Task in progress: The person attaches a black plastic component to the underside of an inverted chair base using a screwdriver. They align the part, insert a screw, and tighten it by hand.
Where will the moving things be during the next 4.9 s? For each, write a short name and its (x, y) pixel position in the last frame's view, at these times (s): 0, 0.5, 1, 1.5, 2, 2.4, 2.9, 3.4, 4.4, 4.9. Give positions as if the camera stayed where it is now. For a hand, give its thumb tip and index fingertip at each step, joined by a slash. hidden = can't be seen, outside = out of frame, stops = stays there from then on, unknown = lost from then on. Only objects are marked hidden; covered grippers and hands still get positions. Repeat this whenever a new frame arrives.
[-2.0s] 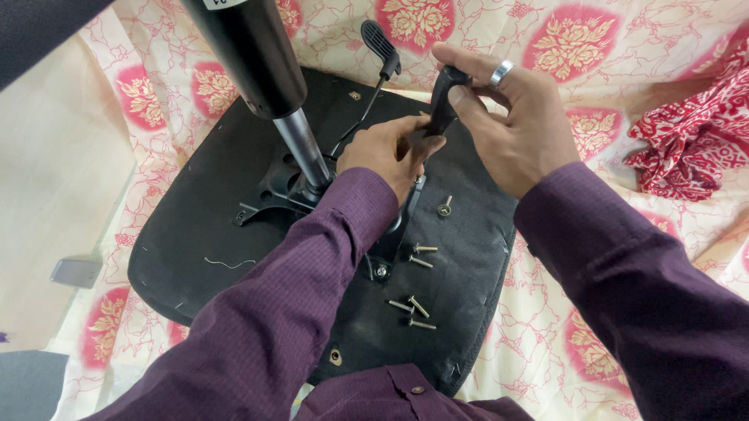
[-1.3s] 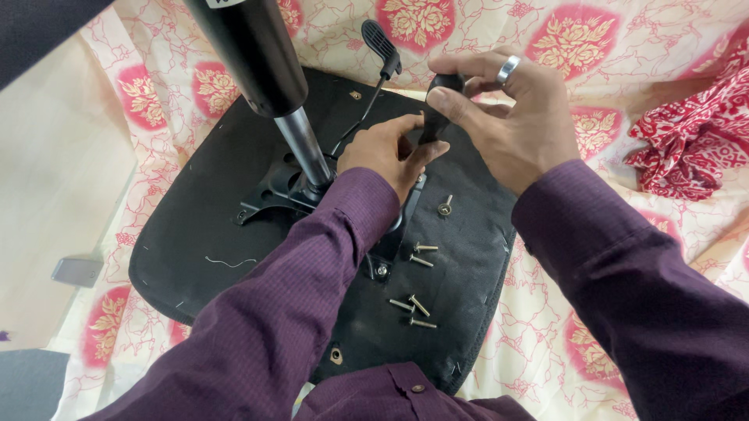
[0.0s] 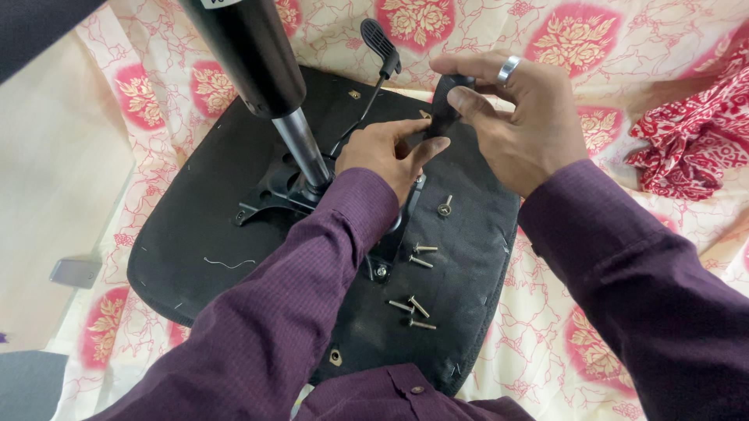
black-handled screwdriver: (444, 110) (436, 109) (441, 110) (444, 106) (449, 107) (436, 112) (433, 116) (449, 128) (497, 221) (438, 238)
left hand: (449, 145)/(430, 127) (445, 147)/(418, 122) (449, 148)/(428, 123) (446, 144)/(428, 124) (450, 145)/(434, 127) (444, 150)/(429, 137) (441, 156)/(426, 141) (439, 167)/(433, 137) (415, 140)/(425, 133) (412, 139)/(422, 134)
right hand: (455, 97)/(435, 65) (438, 91)/(432, 58) (452, 94)/(449, 65) (465, 92)/(450, 53) (468, 104)/(469, 61) (444, 117)/(446, 61) (429, 114)/(435, 64) (458, 121)/(460, 80) (459, 232)/(484, 212) (428, 255)/(426, 222)

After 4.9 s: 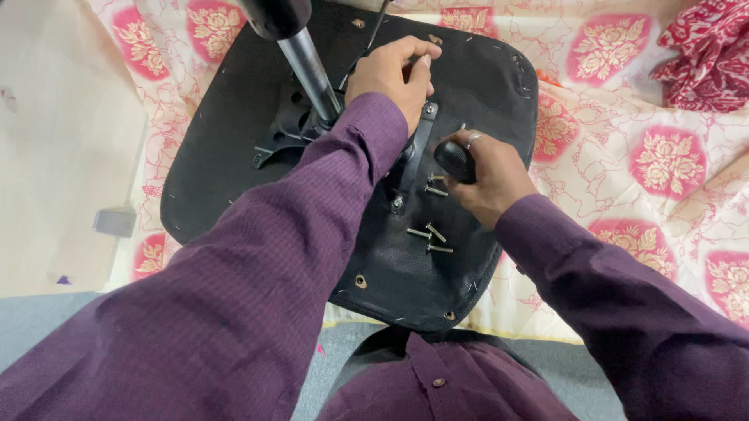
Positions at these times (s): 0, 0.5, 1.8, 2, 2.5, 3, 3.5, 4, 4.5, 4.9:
black-handled screwdriver: (454, 161) (441, 165) (422, 195) (407, 206) (363, 210) (311, 189) (249, 163) (270, 156) (281, 182) (293, 180)
silver screw: (437, 178) hidden hidden hidden hidden hidden hidden hidden (262, 171) (276, 178)
black star-shaped chair base: outside outside outside outside (142, 14) outside outside stops
left hand: (425, 58)/(435, 53) (426, 60)/(437, 56) (356, 116)/(358, 103) (303, 60)/(352, 80) outside (304, 72)/(388, 36) (219, 193)/(228, 169) (250, 191)/(262, 170) (251, 181)/(260, 165) (262, 187)/(267, 175)
right hand: (445, 179)/(442, 147) (435, 181)/(432, 155) (404, 211)/(410, 192) (391, 221)/(397, 204) (346, 225)/(352, 212) (322, 157)/(315, 167) (227, 190)/(243, 177) (244, 171)/(262, 166) (243, 170)/(257, 173) (258, 187)/(274, 177)

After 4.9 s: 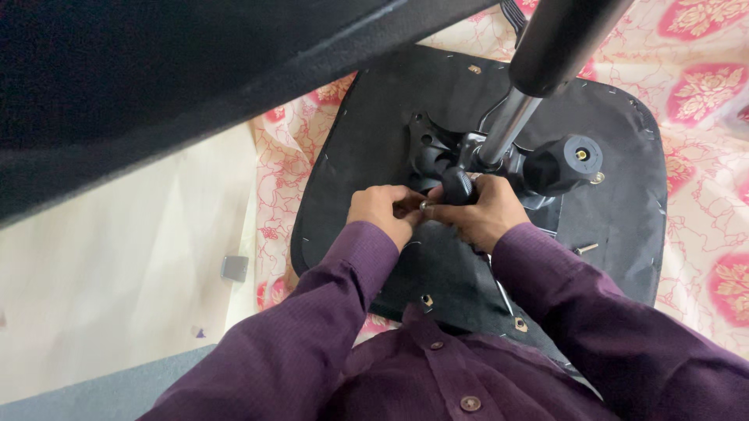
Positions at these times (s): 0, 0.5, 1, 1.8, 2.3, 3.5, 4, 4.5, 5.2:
black-handled screwdriver: (466, 205) (455, 196) (430, 196) (441, 204) (446, 206) (464, 214) (459, 209) (468, 211) (462, 200)
silver screw: (424, 203) (412, 199) (407, 218) (396, 201) (399, 200) (387, 188) (388, 188) (380, 180) (394, 189)
left hand: (424, 212)/(426, 200) (406, 223)/(387, 185) (398, 212)/(387, 182) (398, 215)/(397, 191) (402, 210)/(399, 199) (389, 192)/(384, 184) (390, 193)/(385, 185) (384, 185)/(379, 177) (395, 194)/(390, 184)
right hand: (430, 212)/(437, 202) (422, 201)/(424, 194) (415, 219)/(422, 206) (406, 193)/(403, 193) (409, 199)/(410, 202) (430, 178)/(438, 188) (426, 179)/(434, 193) (429, 193)/(434, 193) (427, 183)/(432, 183)

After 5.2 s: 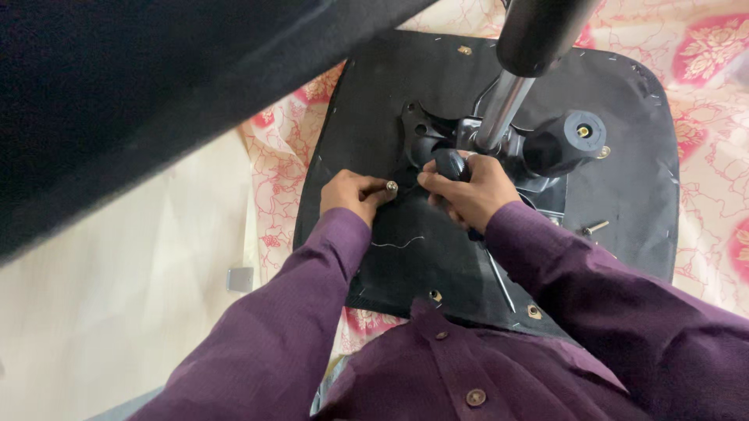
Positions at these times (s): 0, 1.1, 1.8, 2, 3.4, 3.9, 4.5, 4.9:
black-handled screwdriver: (461, 193) (404, 175) (406, 173) (405, 175) (437, 186) (440, 187) stops
right hand: (423, 179)/(429, 177) (387, 191)/(401, 176) (387, 190)/(413, 171) (391, 189)/(411, 184) (401, 180)/(421, 184) (403, 177)/(419, 187) stops

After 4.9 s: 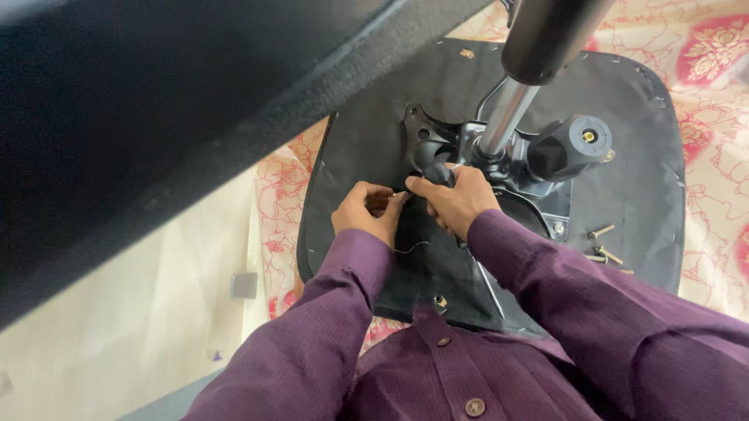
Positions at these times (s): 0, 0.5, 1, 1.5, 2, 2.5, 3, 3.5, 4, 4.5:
black-handled screwdriver: (447, 193) (447, 193) (447, 195) (448, 192) (447, 191) (449, 192) (448, 191) (453, 192) (445, 127) (437, 120)
right hand: (410, 180)/(426, 195) (410, 182)/(426, 195) (409, 182)/(426, 194) (409, 180)/(426, 195) (411, 181)/(427, 197) (411, 181)/(427, 196) (412, 182)/(428, 197) (432, 145)/(433, 157) (439, 125)/(449, 92) (442, 129)/(451, 73)

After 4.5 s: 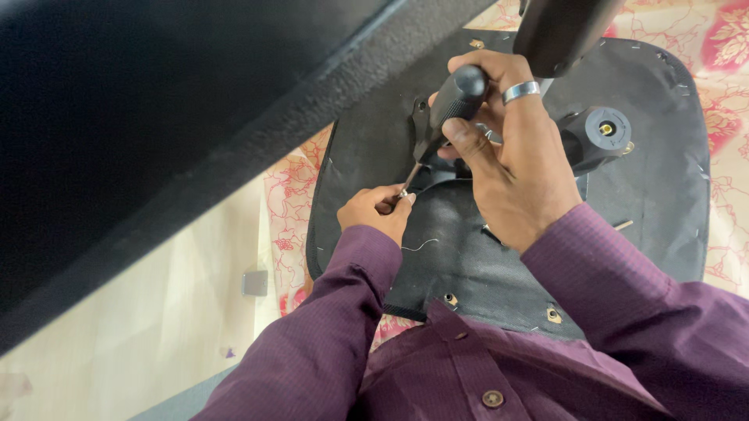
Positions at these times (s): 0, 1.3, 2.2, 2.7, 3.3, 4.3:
black-handled screwdriver: (445, 119) (446, 130) (421, 138) (417, 141) (417, 133) (409, 128)
right hand: (450, 128)/(458, 70) (457, 131)/(445, 78) (429, 141)/(409, 92) (420, 154)/(400, 99) (428, 129)/(408, 84) (409, 141)/(380, 109)

